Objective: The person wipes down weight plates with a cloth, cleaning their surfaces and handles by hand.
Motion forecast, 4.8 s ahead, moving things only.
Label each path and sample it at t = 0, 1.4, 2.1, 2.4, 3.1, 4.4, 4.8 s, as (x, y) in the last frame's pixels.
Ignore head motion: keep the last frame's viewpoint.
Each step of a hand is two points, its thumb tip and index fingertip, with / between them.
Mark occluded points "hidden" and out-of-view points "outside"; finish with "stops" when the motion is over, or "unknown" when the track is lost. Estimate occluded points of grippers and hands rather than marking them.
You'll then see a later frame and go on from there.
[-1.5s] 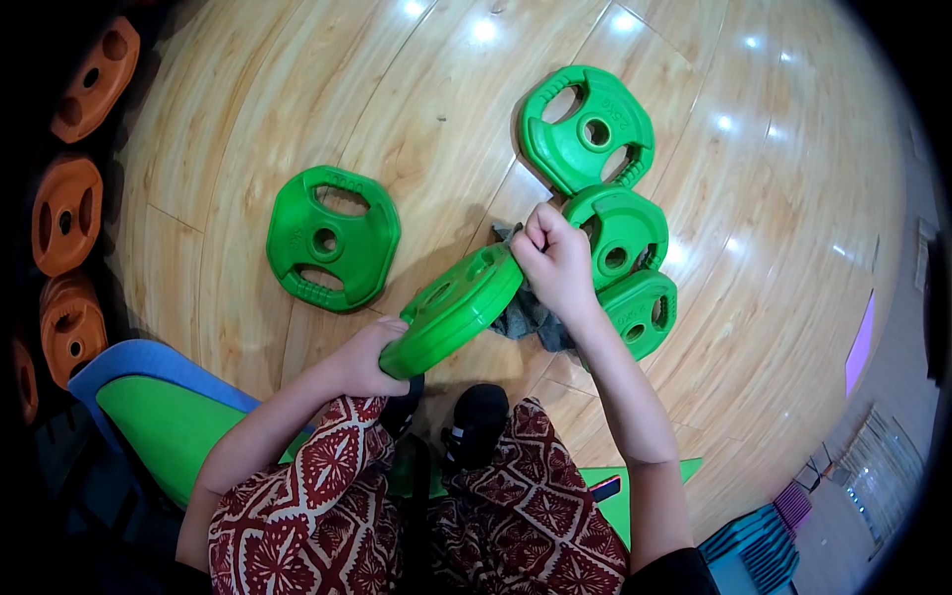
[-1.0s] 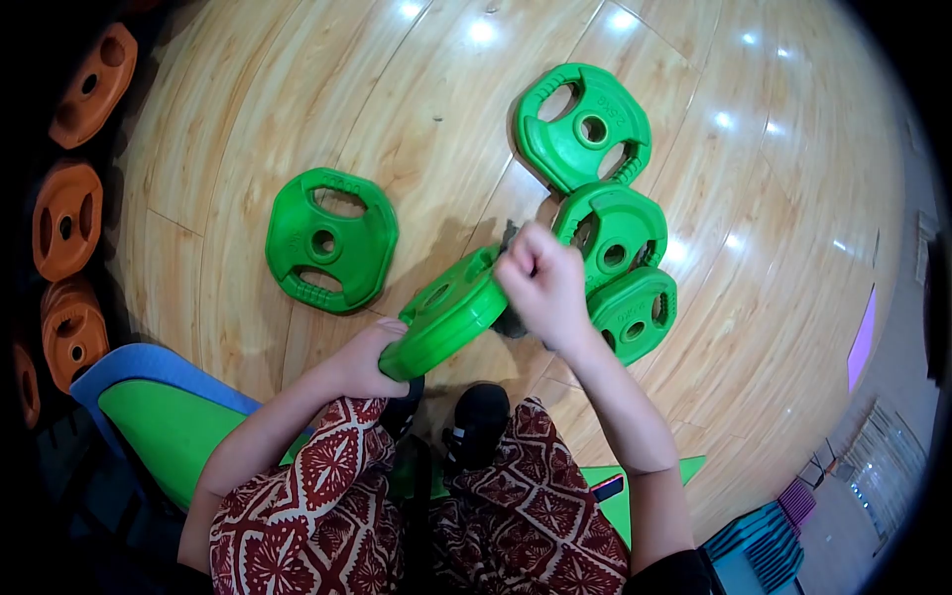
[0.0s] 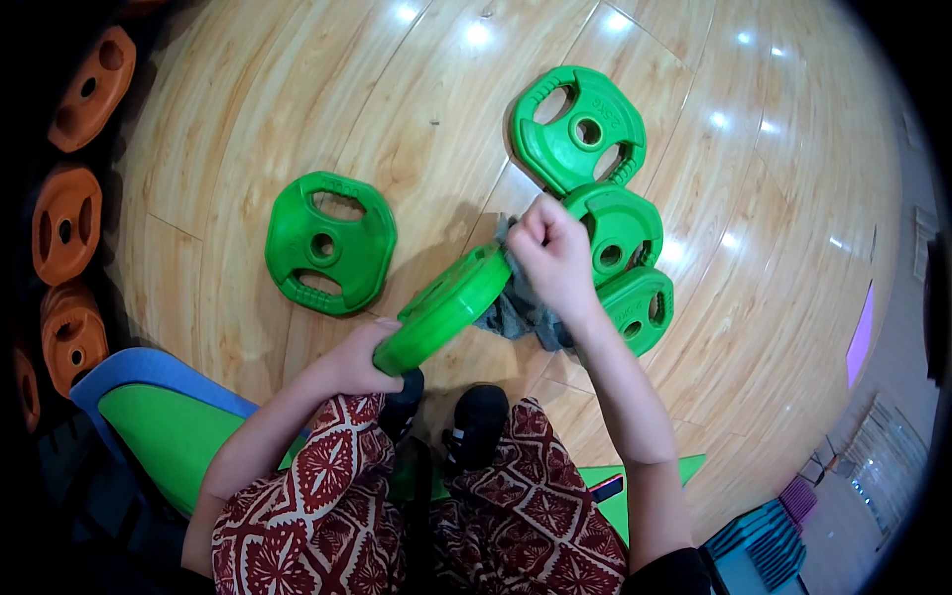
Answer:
green weight plate: (443, 308) (438, 311) (464, 340) stops
grey cloth: (519, 305) (518, 265) (549, 302) (540, 279) (487, 302) (498, 283) (489, 299)
left hand: (401, 386)/(404, 358) (407, 390)/(408, 359) (419, 401)/(417, 385) (415, 389)/(411, 379) (422, 379)/(417, 375) (414, 373)/(407, 370) (420, 367)/(418, 359)
right hand: (509, 234)/(537, 244) (484, 306)/(517, 326) (581, 305)/(608, 338) (563, 273)/(586, 264) (417, 347)/(405, 323) (488, 314)/(500, 270) (420, 335)/(400, 299)

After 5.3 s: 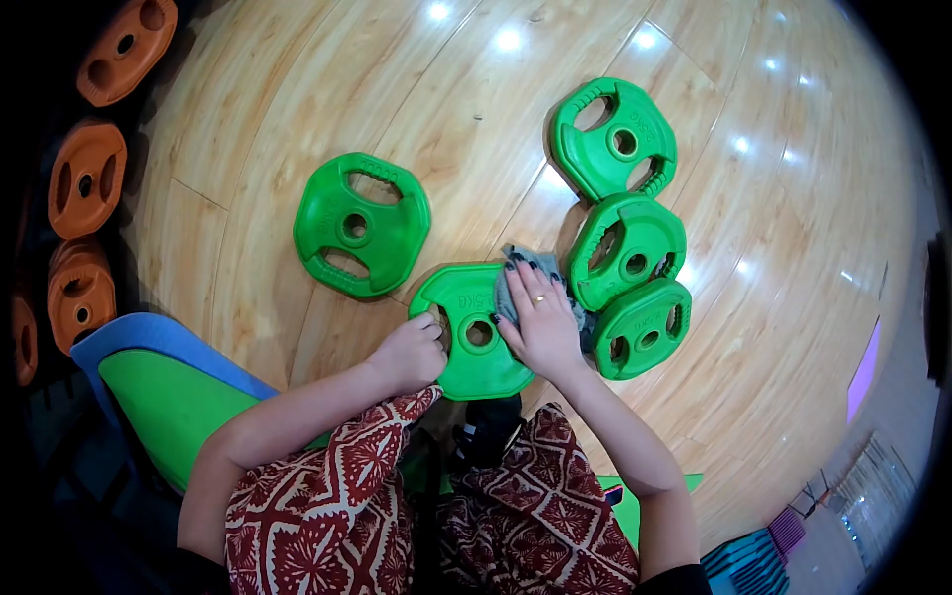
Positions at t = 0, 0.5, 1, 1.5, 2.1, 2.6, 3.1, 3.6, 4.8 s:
grey cloth: (528, 286) (521, 299) (529, 290) (514, 298) (548, 307) (510, 305) (545, 297) (539, 326) (554, 315)
left hand: (436, 363)/(428, 362) (451, 354)/(444, 355) (422, 372)/(418, 369) (434, 361)/(439, 351) (428, 364)/(419, 363) (451, 368)/(442, 359) (428, 389)/(417, 367) (446, 406)/(432, 372) (451, 407)/(435, 374)
right hand: (502, 319)/(512, 273) (439, 334)/(421, 298) (491, 331)/(482, 291) (451, 338)/(437, 298) (535, 366)/(529, 330) (457, 361)/(443, 324) (552, 351)/(546, 316) (539, 403)/(523, 375) (561, 380)/(549, 351)

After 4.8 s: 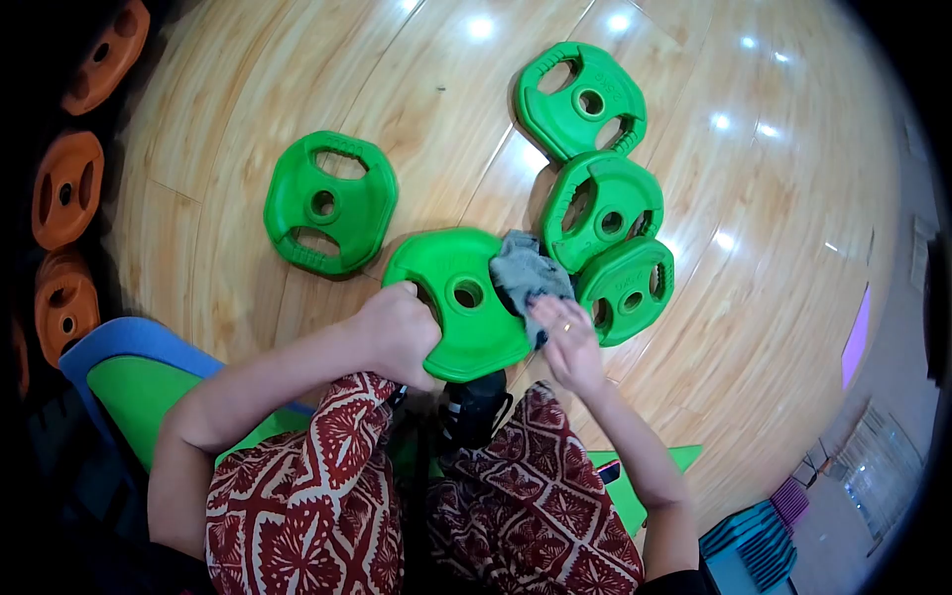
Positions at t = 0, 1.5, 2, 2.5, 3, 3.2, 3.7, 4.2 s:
green weight plate: (461, 300) (426, 216) (401, 209) (394, 219) stops
grey cloth: (530, 278) (534, 241) (519, 236) (480, 230) (493, 228) (479, 223) (490, 235) (488, 240)
left hand: (428, 379)/(409, 346) (384, 248)/(373, 272) (323, 209)/(324, 247) (313, 209)/(362, 210) (320, 221)/(326, 259) (320, 217)/(325, 257) (318, 209)/(324, 254) (309, 202)/(332, 243)
right hand: (543, 346)/(527, 316) (448, 188)/(453, 133) (455, 173)/(454, 145) (336, 230)/(323, 190) (381, 180)/(398, 133) (370, 203)/(388, 150) (364, 196)/(382, 146) (352, 219)/(381, 165)

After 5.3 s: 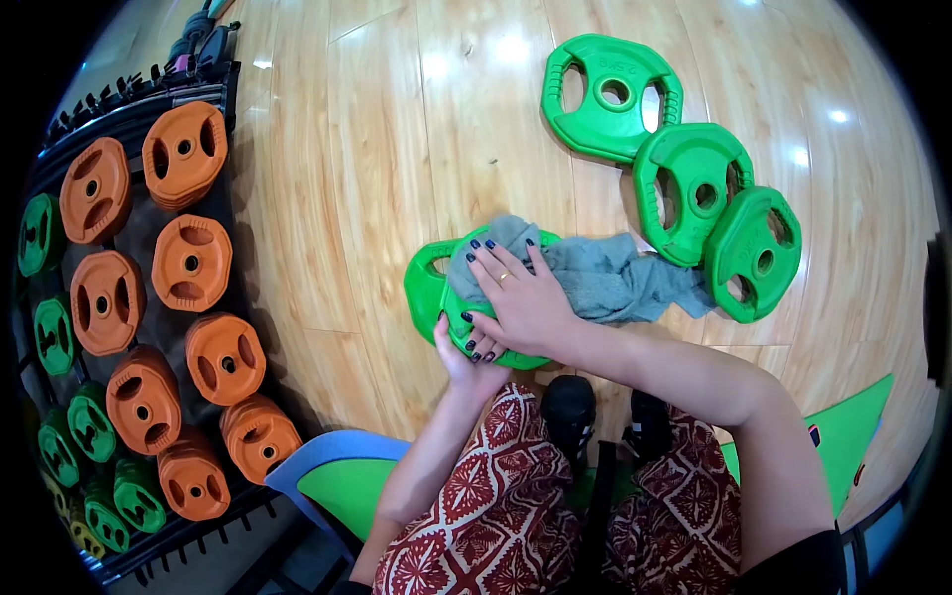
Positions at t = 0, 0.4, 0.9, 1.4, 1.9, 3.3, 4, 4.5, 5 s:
left hand: (436, 312)/(466, 337) (436, 309)/(465, 345) (436, 309)/(464, 347) (434, 308)/(479, 323) (436, 311)/(469, 342) (441, 311)/(468, 343) (443, 314)/(472, 347) stops
right hand: (477, 315)/(479, 260) (467, 282)/(469, 238) (477, 275)/(461, 242) (478, 327)/(449, 301) (491, 315)/(463, 283) (472, 286)/(479, 243) (464, 274)/(482, 223) (477, 282)/(475, 241) (487, 272)/(473, 242)

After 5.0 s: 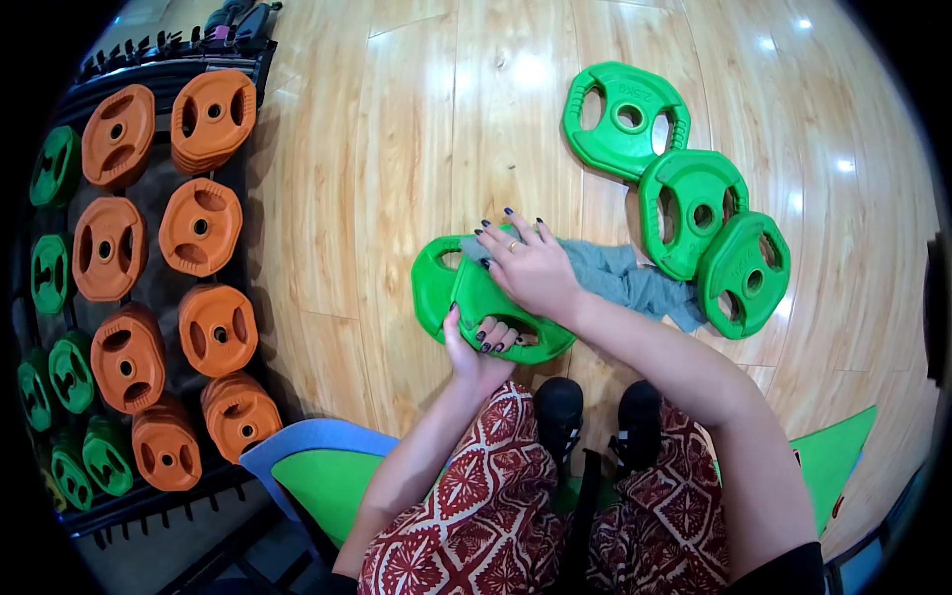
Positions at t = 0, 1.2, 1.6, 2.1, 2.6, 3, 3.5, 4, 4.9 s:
green weight plate: (513, 300) (586, 344) (575, 356) (543, 343) (538, 338) (537, 335) (542, 341) (541, 340) (539, 348)
grey cloth: (607, 278) (680, 339) (650, 322) (660, 321) (644, 328) stops
left hand: (451, 301)/(474, 337) (613, 316)/(595, 328) (562, 326)/(589, 325) (486, 306)/(507, 357) (484, 318)/(517, 308) (473, 312)/(506, 309) (493, 315)/(524, 315) (490, 318)/(530, 329) (484, 317)/(523, 336)
right hand: (497, 265)/(487, 235) (733, 271)/(718, 270) (670, 282)/(663, 278) (567, 295)/(572, 294) (519, 337)/(530, 334) (513, 359)/(526, 359) (528, 322)/(539, 328) (528, 339)/(538, 351) (521, 325)/(534, 332)

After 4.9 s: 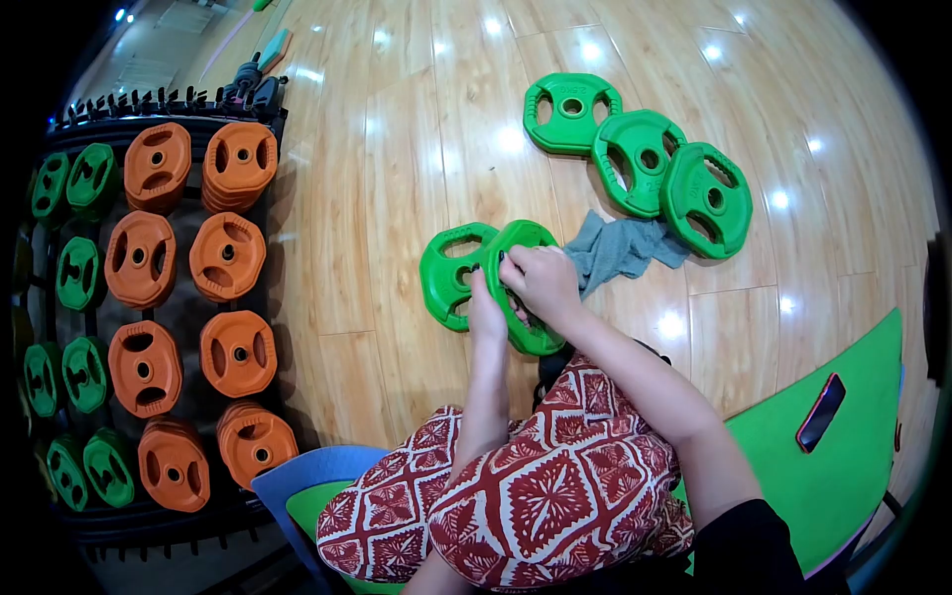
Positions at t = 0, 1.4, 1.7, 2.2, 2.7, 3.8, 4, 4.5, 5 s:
green weight plate: (528, 289) (522, 291) (521, 292) (509, 280) stops
grey cloth: (617, 250) (619, 248) (627, 247) (636, 250) (617, 254) (622, 247) (603, 258) (617, 250) (592, 255)
left hand: (473, 264)/(512, 280) (459, 276)/(496, 292) (450, 284)/(483, 298) (454, 257)/(455, 286) (466, 278)/(461, 310) (464, 293)/(478, 316) (465, 295)/(479, 320) (466, 302)/(486, 326) (454, 303)/(478, 328)
right hand: (505, 261)/(519, 270) (502, 267)/(516, 271) (538, 232)/(547, 237) (577, 227)/(580, 234) (507, 293)/(518, 289) (539, 261)/(550, 264) (492, 317)/(502, 321) (508, 264)/(523, 268) (482, 326)/(495, 324)

